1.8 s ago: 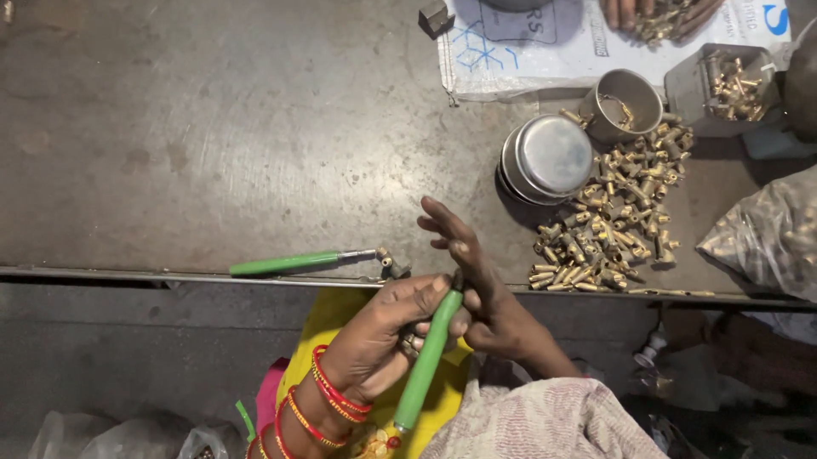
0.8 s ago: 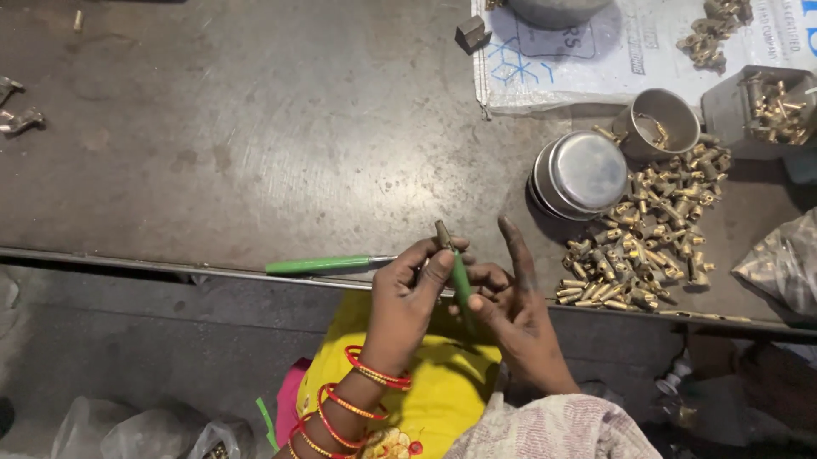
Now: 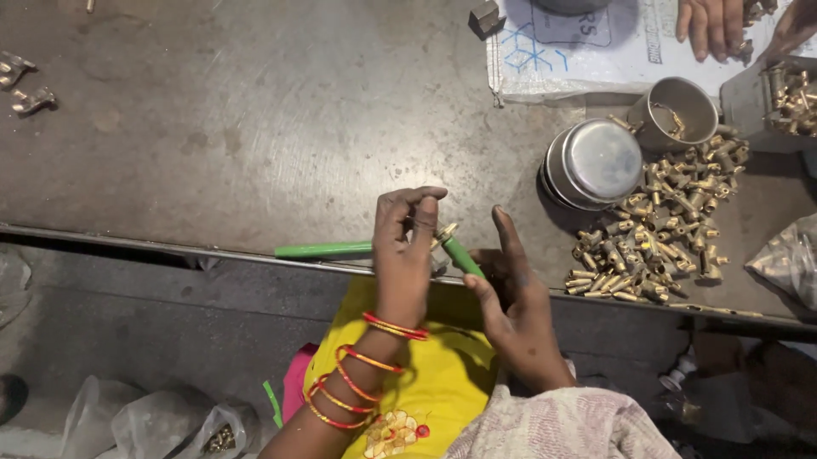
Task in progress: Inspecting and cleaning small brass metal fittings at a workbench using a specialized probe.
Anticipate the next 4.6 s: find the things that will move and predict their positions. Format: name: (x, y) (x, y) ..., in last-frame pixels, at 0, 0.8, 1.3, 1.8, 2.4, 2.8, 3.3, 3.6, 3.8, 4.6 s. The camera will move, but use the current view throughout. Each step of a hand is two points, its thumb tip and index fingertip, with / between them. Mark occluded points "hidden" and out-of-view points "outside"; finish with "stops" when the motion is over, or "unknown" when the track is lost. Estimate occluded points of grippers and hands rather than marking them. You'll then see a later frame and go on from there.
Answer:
green-handled probe: (467, 264) (464, 265) (465, 253) (565, 193) (492, 282) (503, 269) stops
round steel grease tin: (597, 162) (597, 162) (597, 162) (597, 162) (597, 162) (597, 162) (612, 165) (613, 164) (627, 150) (503, 187)
left hand: (424, 200)/(435, 192) (432, 228)/(438, 204) (423, 226)/(427, 204) (398, 211)/(395, 191) (391, 210)/(385, 191) (479, 213)/(466, 169) (611, 227)/(640, 134) (611, 212)/(635, 128) (625, 198)/(627, 107) (429, 152)/(484, 144)
right hand: (471, 277)/(504, 208) (478, 277)/(486, 216) (478, 270)/(480, 206) (570, 211)/(622, 159) (515, 275)/(505, 221) (607, 258)/(663, 216) (650, 252)/(717, 231) (651, 257)/(712, 232) (652, 255)/(713, 230) (583, 271)/(605, 210)

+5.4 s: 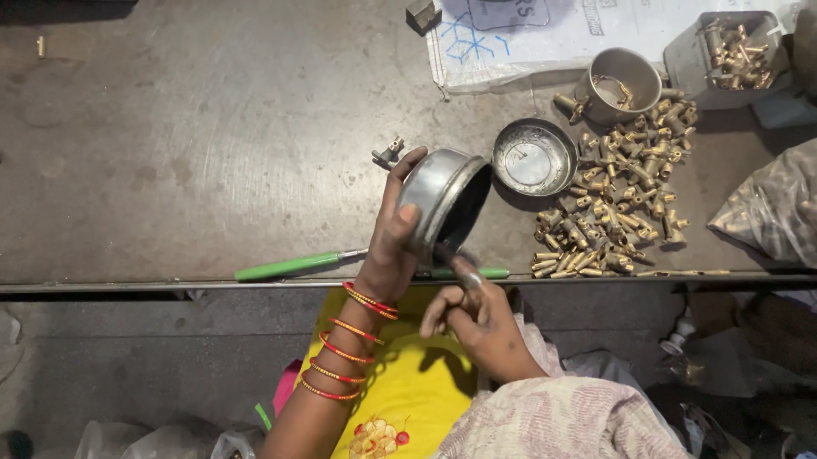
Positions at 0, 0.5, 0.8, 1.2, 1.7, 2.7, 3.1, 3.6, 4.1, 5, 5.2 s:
round steel grease tin: (443, 204) (437, 198) (436, 194) (427, 188) (429, 189) (427, 188) (421, 182) (425, 178) (538, 113) (543, 133) (552, 125)
left hand: (407, 211)/(423, 152) (428, 214)/(401, 140) (419, 210)/(404, 140) (388, 194)/(398, 139) (395, 188)/(403, 143) (423, 210)/(386, 146) (362, 182)/(403, 155) (343, 170)/(421, 151) (570, 150)/(529, 52) (564, 177)/(585, 97) (556, 170)/(554, 86)
right hand: (448, 314)/(441, 255) (490, 326)/(444, 259) (546, 319)/(456, 239) (469, 300)/(460, 213) (457, 295)/(444, 237) (555, 339)/(495, 206) (490, 323)/(456, 225) (565, 258)/(637, 171) (634, 212)/(714, 181) (642, 208)/(721, 181) (649, 209)/(732, 183)

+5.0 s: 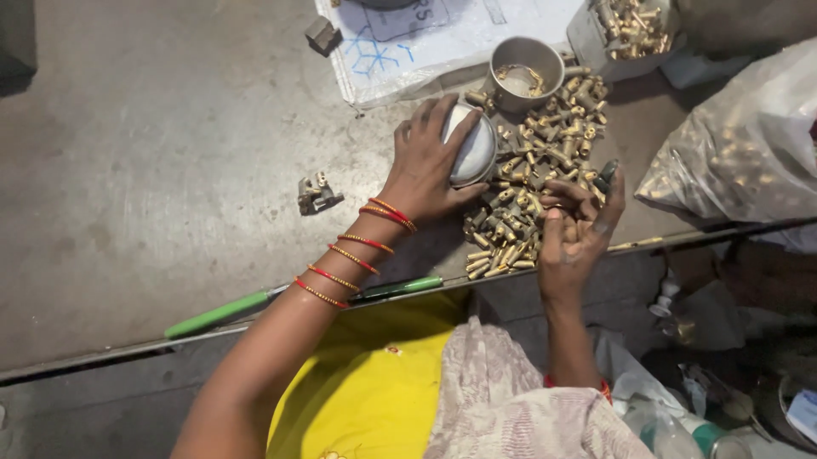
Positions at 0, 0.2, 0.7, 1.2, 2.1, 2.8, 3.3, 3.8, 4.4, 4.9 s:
green-handled probe: (401, 287) (401, 287) (406, 266) (406, 267) (385, 271) (370, 287) (376, 297) (365, 328) (375, 354) (375, 366)
brass valve fitting: (306, 195) (306, 195) (306, 195) (306, 195) (327, 239) (313, 273) (307, 308) (315, 317) hidden hidden
left hand: (479, 191)/(476, 112) (458, 191)/(432, 114) (392, 282)/(387, 270) (364, 287)/(378, 266) (300, 244)/(316, 240) (320, 280)/(302, 246) (311, 320)/(312, 288) (326, 304)/(339, 291) (344, 317)/(362, 320) (346, 321)/(366, 325)
right hand: (555, 210)/(618, 173) (562, 209)/(628, 174) (554, 215)/(613, 178) (404, 283)/(419, 222) (388, 298)/(414, 228) (374, 308)/(369, 249) (376, 326)/(393, 249) (360, 342)/(368, 255) (361, 321)/(353, 247) (330, 357)/(329, 273)

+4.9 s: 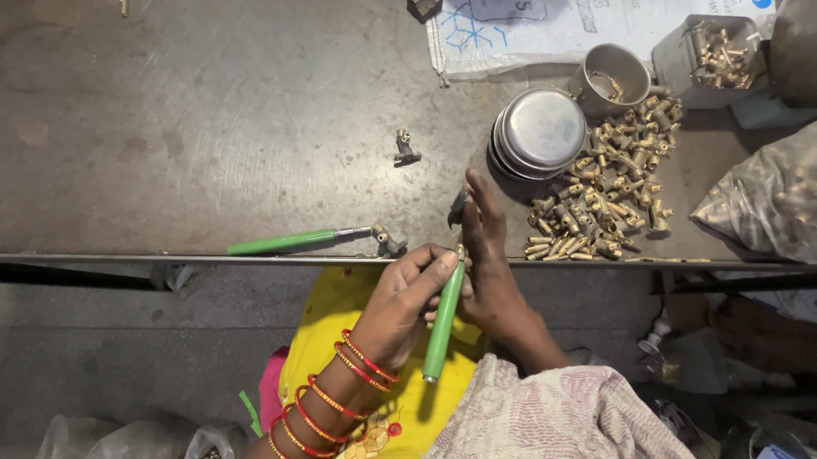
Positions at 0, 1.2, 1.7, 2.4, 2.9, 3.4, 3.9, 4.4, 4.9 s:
green-handled probe: (444, 319) (441, 265) (427, 269) (448, 245) (444, 262) (448, 265) (440, 246) (449, 263) (440, 259)
brass valve fitting: hidden (403, 253) (378, 219) (417, 207) (406, 216) (346, 189) (398, 214) (323, 167) (399, 246)
left hand: (449, 259)/(461, 270) (437, 233)/(435, 231) (354, 182)/(381, 180) (403, 202)/(408, 169) (404, 216)/(409, 184) (335, 189)/(331, 158) (403, 215)/(402, 187) (333, 178)/(328, 149) (426, 236)/(426, 226)
right hand: (417, 294)/(470, 199) (455, 274)/(477, 213) (443, 291)/(470, 214) (464, 261)/(490, 194) (461, 258)/(450, 213) (461, 259)/(469, 194) (448, 261)/(469, 193) (461, 251)/(434, 253) (446, 270)/(473, 191)

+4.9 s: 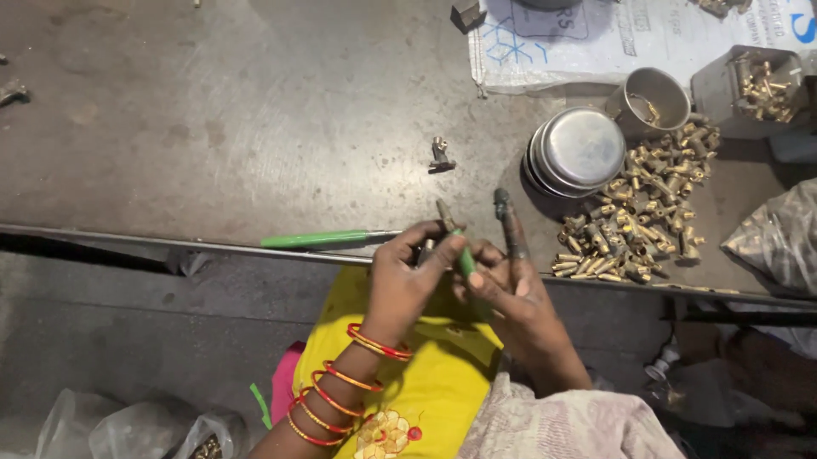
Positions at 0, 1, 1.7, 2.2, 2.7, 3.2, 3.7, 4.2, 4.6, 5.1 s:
green-handled probe: (467, 265) (463, 328) (456, 329) (468, 276) (450, 278) (468, 264) (472, 266) (468, 272) (461, 245) (461, 225)
brass valve fitting: (426, 249) hidden hidden (438, 252) (405, 226) (440, 220) (441, 218) (359, 174) (407, 203) (426, 208)
left hand: (456, 242)/(454, 232) (472, 269)/(481, 276) (477, 271)/(482, 278) (468, 242)/(465, 237) (382, 182)/(409, 184) (428, 204)/(436, 186) (440, 217)/(447, 187) (357, 182)/(349, 144) (403, 202)/(406, 172) (402, 201)/(407, 175)
right hand: (474, 276)/(504, 201) (441, 285)/(512, 208) (466, 229)/(460, 188) (486, 281)/(508, 223) (468, 296)/(500, 227) (485, 268)/(516, 203) (485, 263)/(500, 202) (490, 264)/(482, 210) (473, 263)/(510, 192) (479, 230)/(483, 170)

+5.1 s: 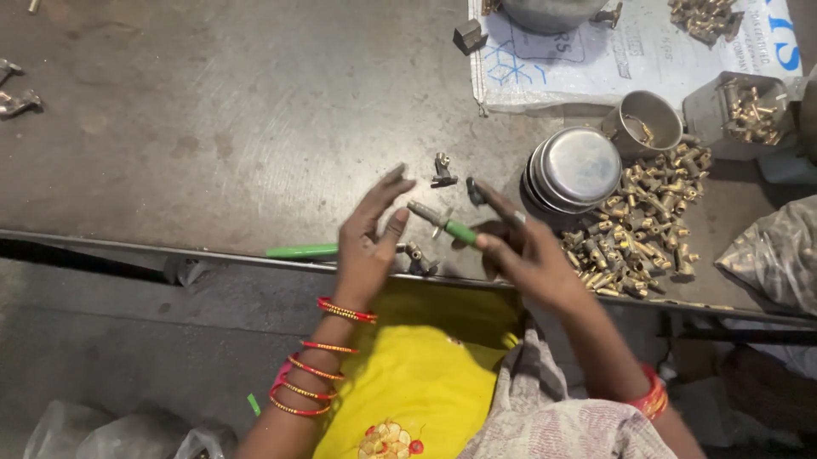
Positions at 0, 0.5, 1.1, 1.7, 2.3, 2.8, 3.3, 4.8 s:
green-handled probe: (462, 233) (476, 95) (497, 245) (481, 262) (465, 270) (475, 271) (456, 278) (451, 339)
brass valve fitting: (429, 215) (432, 68) (432, 68) hidden hidden hidden hidden hidden
brass valve fitting: (443, 171) (443, 171) (456, 193) (456, 220) (446, 235) hidden hidden hidden
left hand: (405, 209)/(410, 184) (391, 210)/(383, 185) (449, 185)/(454, 178) (428, 219)/(447, 200) (441, 230)/(446, 204) (393, 271)/(404, 235) (449, 266)/(453, 250) (470, 280)/(478, 284)
right hand: (480, 239)/(485, 180) (484, 95)/(499, 41) (505, 255)/(525, 205) (491, 255)/(503, 208) (473, 268)/(479, 225) (475, 283)/(516, 219) (464, 291)/(485, 227) (446, 262)/(447, 220)

